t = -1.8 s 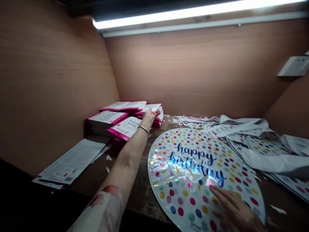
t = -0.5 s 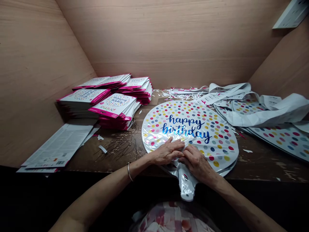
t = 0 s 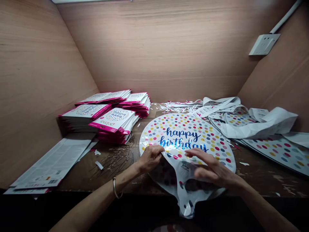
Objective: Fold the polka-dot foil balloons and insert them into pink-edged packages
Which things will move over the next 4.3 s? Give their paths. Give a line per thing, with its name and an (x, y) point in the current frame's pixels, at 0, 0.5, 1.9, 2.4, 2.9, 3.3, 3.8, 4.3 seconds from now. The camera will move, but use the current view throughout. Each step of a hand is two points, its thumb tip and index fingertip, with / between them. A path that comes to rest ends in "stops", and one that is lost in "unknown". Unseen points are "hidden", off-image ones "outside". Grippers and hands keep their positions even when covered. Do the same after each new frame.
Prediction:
polka-dot foil birthday balloon: (186, 145) (183, 145) (197, 90) (196, 146) (182, 147) (183, 148) (186, 149) (176, 114)
left hand: (161, 154)/(166, 158) (150, 148)/(152, 152) (144, 95)/(142, 99) (187, 171)/(186, 151) (183, 167)/(181, 165) (178, 161)/(175, 166) (180, 163)/(178, 170) (153, 138)/(156, 141)
right hand: (194, 169)/(187, 157) (229, 167)/(215, 160) (253, 116)/(242, 112) unknown

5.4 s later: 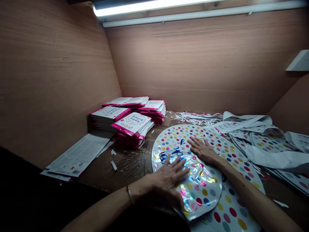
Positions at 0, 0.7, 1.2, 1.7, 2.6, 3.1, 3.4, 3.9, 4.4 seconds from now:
polka-dot foil birthday balloon: (192, 177) (189, 170) (188, 168) (191, 166) (189, 161) (185, 163) (184, 168) (192, 154) (188, 152)
left hand: (187, 206)/(192, 172) (172, 168)/(173, 172) (187, 187)/(189, 184) unknown
right hand: (192, 147)/(189, 140) (201, 138)/(196, 133) (208, 158)/(202, 147) (216, 162)/(209, 154) (201, 169)/(190, 165) (190, 172)/(180, 172) (196, 178)/(188, 176) (202, 149)/(200, 149) (190, 154)/(188, 144)

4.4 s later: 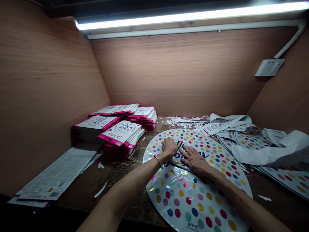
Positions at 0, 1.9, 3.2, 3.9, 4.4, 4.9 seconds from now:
polka-dot foil birthday balloon: (180, 159) (236, 161) (208, 166) (207, 177) (201, 173) (193, 169)
pink-edged balloon package: (57, 173) (176, 175) (169, 181) (168, 184) (167, 180) (166, 176)
left hand: (179, 145)/(173, 142) (184, 209)/(174, 194) (211, 203)/(199, 186) (209, 201)/(197, 195) (207, 199)/(200, 195) (204, 199)/(198, 194)
right hand: (182, 160)/(179, 150) (241, 160)/(243, 160) (206, 158)/(211, 158) (206, 161)/(201, 153) (200, 188)/(188, 180) (189, 192)/(183, 183)

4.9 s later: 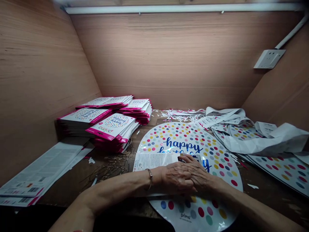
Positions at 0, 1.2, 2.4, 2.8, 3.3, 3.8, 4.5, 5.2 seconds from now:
pink-edged balloon package: (159, 171) (159, 170) (158, 168) (157, 168) (159, 173) (154, 180) (147, 180) (141, 194)
left hand: (196, 191)/(191, 186) (155, 169)/(158, 155) (169, 190)/(173, 181) (170, 191)/(172, 183) (161, 198)/(157, 192) (152, 231)/(152, 204) (143, 222)/(146, 215) outside/(147, 218)
right hand: (182, 184)/(176, 176) (172, 174)/(163, 171) (176, 187)/(168, 183) (176, 175)/(173, 173) (188, 174)/(181, 166) outside (170, 211)/(164, 211) (166, 225)/(154, 216)

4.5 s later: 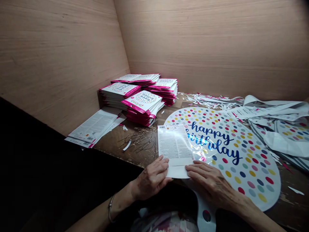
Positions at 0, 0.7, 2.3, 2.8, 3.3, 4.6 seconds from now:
pink-edged balloon package: (175, 150) (172, 157) (179, 72) (171, 78) (165, 82) (165, 82)
left hand: (170, 179)/(171, 175) (166, 186)/(174, 177) (161, 77)/(165, 80) unknown
right hand: (195, 179)/(187, 177) (192, 187)/(180, 177) (217, 154)/(209, 151) unknown

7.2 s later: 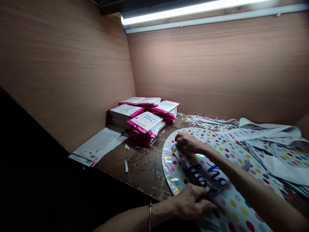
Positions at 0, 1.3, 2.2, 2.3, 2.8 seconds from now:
polka-dot foil birthday balloon: (212, 173) (211, 148) (200, 180) (198, 177) (199, 180)
left hand: (216, 209)/(214, 206) (174, 152)/(176, 153) (193, 195)/(200, 172) (189, 203)/(200, 190) (184, 206)/(191, 200)

